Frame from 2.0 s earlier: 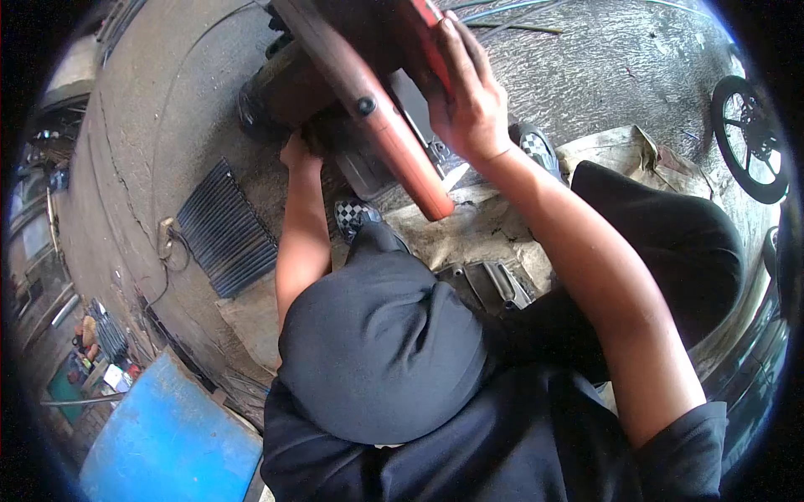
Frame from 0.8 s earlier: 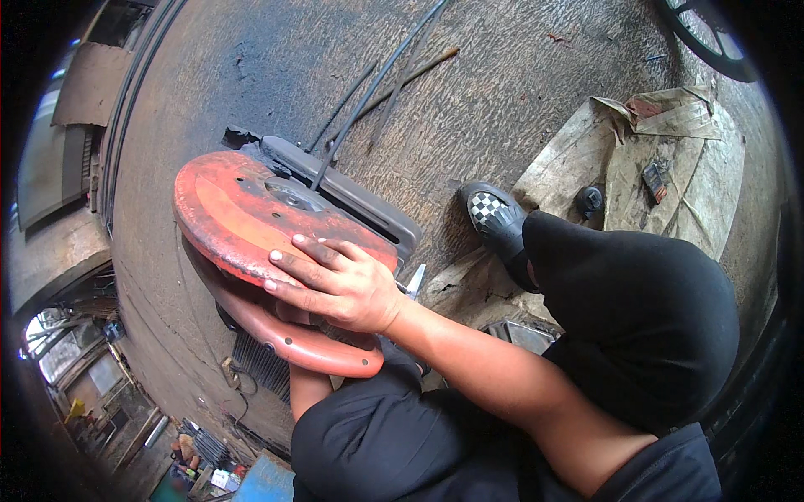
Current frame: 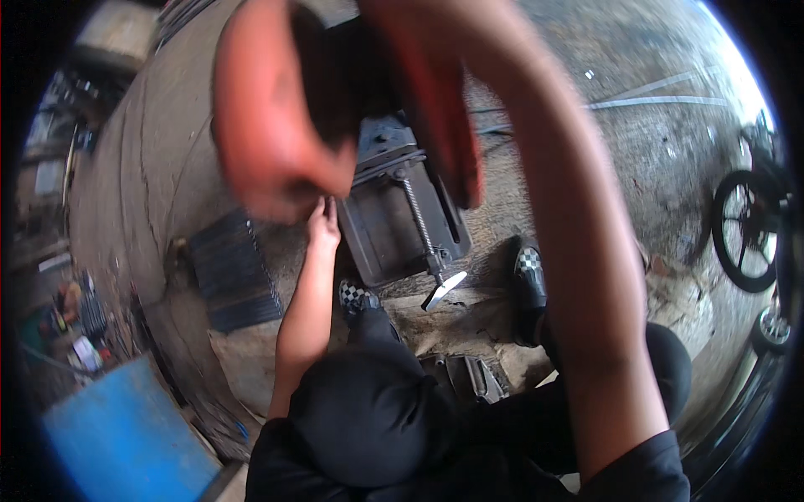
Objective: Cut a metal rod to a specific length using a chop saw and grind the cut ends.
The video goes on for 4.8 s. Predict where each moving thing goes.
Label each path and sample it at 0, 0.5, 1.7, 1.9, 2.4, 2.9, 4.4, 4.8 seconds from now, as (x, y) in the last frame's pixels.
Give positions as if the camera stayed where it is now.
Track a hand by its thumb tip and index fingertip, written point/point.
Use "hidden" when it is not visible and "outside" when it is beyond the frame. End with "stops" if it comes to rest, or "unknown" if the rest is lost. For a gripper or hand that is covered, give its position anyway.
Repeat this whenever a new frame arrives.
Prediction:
red chop saw: (345, 88) (436, 22) (436, 22) (423, 21) (404, 28) (382, 134) (404, 229) (419, 218)
pair of long metal rods: (502, 122) (440, 144) (460, 138) (461, 140) (460, 138) (586, 108) hidden hidden
short dark metal rod: (377, 169) (374, 178) (371, 181) (370, 180) (367, 180) (346, 185) hidden hidden
left hand: (318, 197)/(321, 195) (328, 198)/(328, 199) (327, 198)/(325, 197) (327, 197)/(326, 196) (327, 196)/(327, 194) (323, 195)/(324, 196) (338, 195)/(331, 177) (334, 190)/(323, 180)
right hand: (409, 18)/outside (462, 152)/(460, 138) (462, 87)/(455, 75) outside outside (410, 83)/(395, 26) (446, 208)/(470, 174) (443, 136)/(461, 77)

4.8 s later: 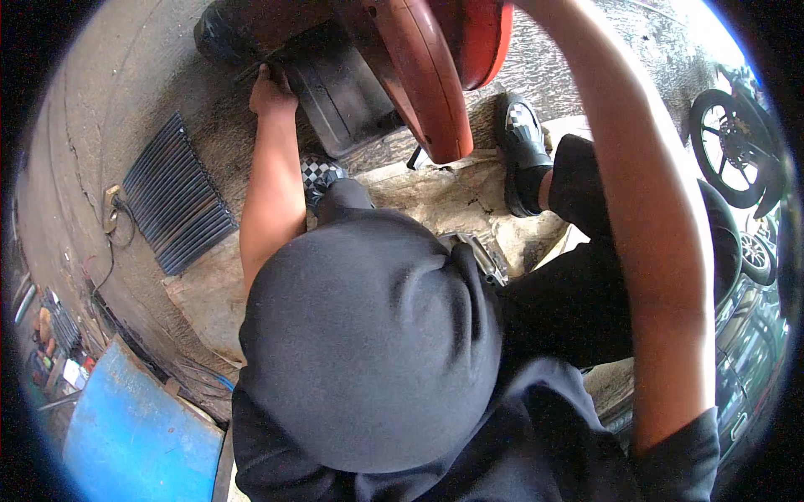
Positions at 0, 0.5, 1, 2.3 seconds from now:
red chop saw: (396, 56) (387, 30) (385, 31) (396, 56)
left hand: (279, 73)/(264, 67) (262, 68)/(269, 66) (263, 69)/(270, 66) (288, 66)/(280, 59)

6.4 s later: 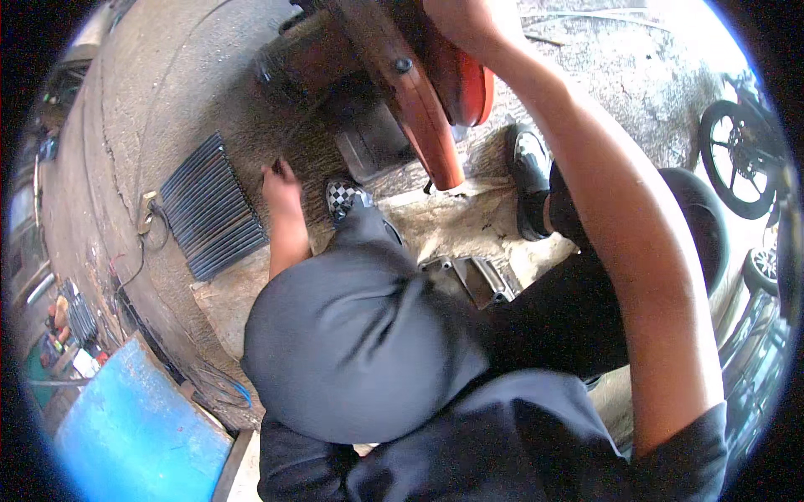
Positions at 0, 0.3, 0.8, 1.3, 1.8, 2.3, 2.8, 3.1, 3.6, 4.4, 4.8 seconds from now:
red chop saw: (396, 75) (387, 60) (380, 24) (392, 20) (391, 22) (392, 24) stops
short dark metal rod: (301, 125) (283, 173) stops
left hand: (258, 169)/(270, 160) (213, 208)/(227, 206) (431, 98)/(385, 44) (426, 109)/(404, 60) (427, 108)/(409, 63) stops
right hand: outside outside (465, 15)/(469, 6) (426, 177)/(436, 162) (428, 177)/(444, 156) (437, 158)/(436, 159) (430, 161)/(428, 159) (428, 159)/(423, 165) (441, 145)/(426, 151) (403, 157)/(442, 157) (395, 153)/(455, 153)

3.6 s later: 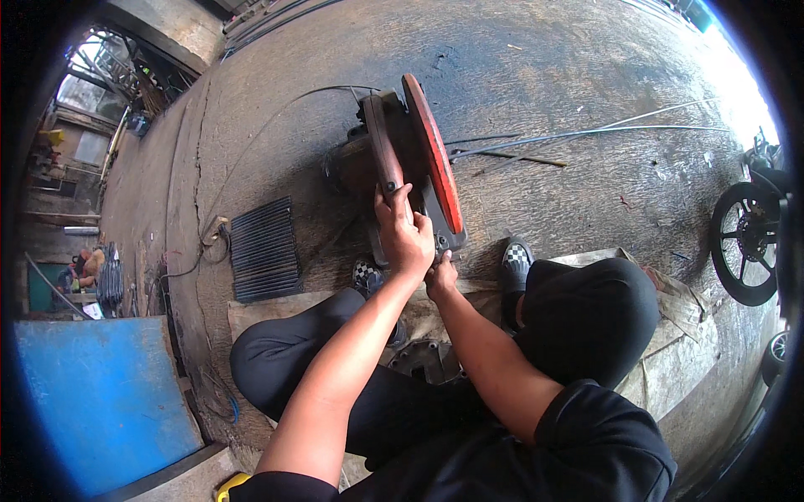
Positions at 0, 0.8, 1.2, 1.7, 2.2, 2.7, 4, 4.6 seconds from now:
red chop saw: (398, 159) (399, 159) (400, 160) (399, 156) (391, 130) (383, 119) (382, 125) (390, 137)
left hand: (414, 215)/(407, 185) (415, 217)/(408, 187) (412, 219)/(405, 187) (410, 206)/(386, 191) (386, 123)/(377, 127) (379, 102)/(376, 102) (389, 134)/(365, 126) (410, 193)/(381, 178)
right hand: (449, 249)/(438, 253) (418, 254)/(450, 260) (413, 250)/(462, 258) (417, 254)/(464, 254) (417, 253)/(457, 256) (447, 233)/(433, 246) (427, 136)/(438, 108) (438, 175)/(454, 147)

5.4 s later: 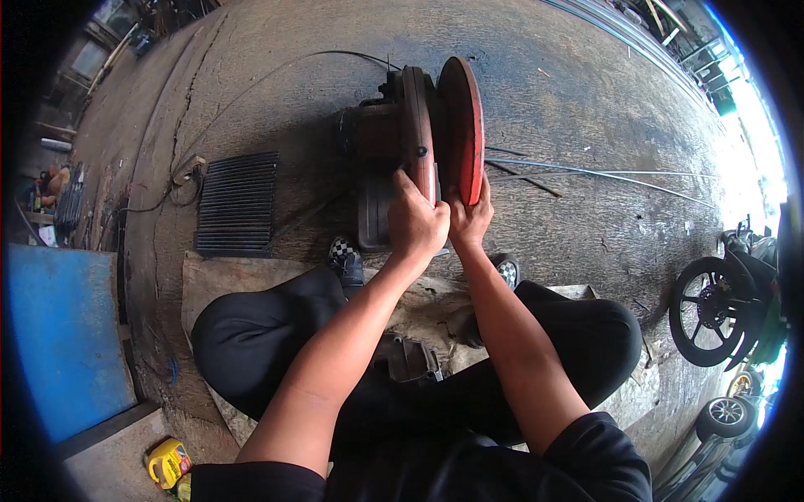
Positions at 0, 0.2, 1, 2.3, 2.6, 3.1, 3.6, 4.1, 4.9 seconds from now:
left hand: (435, 200)/(409, 170) (433, 201)/(402, 169) (432, 207)/(399, 175) (432, 214)/(402, 185) stops
right hand: (459, 187)/(479, 166) (457, 189)/(479, 168) (456, 194)/(479, 174) (455, 203)/(478, 181) (454, 201)/(478, 180) (452, 202)/(474, 184) stops

